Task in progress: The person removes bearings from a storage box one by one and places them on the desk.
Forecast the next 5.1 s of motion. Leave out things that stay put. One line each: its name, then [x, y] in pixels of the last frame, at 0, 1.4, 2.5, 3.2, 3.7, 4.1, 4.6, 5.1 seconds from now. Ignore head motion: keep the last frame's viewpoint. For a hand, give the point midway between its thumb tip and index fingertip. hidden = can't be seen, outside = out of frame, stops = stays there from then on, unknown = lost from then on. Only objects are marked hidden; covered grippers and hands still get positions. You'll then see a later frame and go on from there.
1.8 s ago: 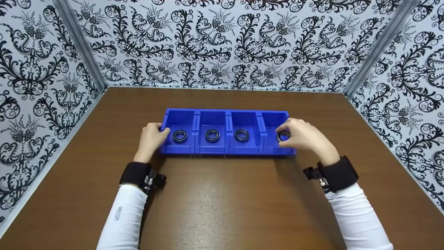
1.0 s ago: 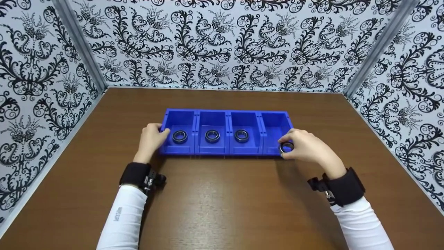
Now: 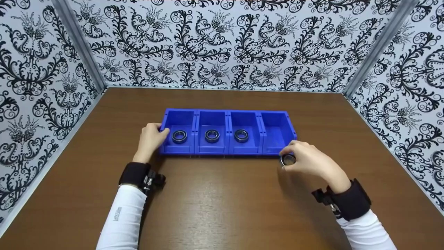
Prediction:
black and silver ball bearing: [288, 160] [286, 178] [283, 182] stops
right hand: [283, 164] [282, 183] [279, 187] [280, 188] [279, 188] [279, 188] [278, 187] [275, 177]

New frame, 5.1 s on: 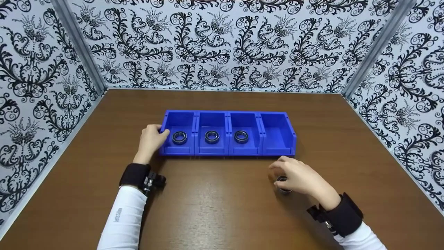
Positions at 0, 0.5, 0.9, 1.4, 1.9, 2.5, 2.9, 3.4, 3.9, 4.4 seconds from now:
right hand: [275, 178] [270, 168] [266, 159] [260, 152] [254, 145] [248, 140] [246, 137] [242, 135] [240, 133] [239, 134]

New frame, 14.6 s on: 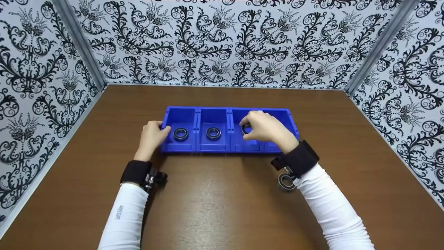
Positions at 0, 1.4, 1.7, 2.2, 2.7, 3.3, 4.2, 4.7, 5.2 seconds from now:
black and silver ball bearing: [248, 129] [249, 146] [249, 152] [250, 159] [249, 167] [248, 175] [247, 181] stops
right hand: [244, 134] [246, 152] [246, 158] [246, 165] [247, 174] [247, 181] [246, 187] stops

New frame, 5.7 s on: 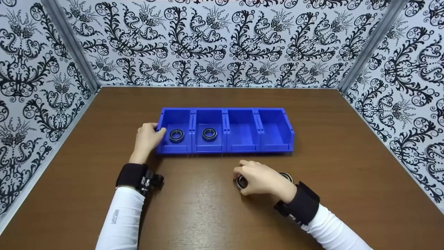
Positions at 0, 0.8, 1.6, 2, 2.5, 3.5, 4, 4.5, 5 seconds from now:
right hand: [242, 187] [241, 187] [248, 159] [265, 143] [284, 132] [294, 132] [289, 133] stops

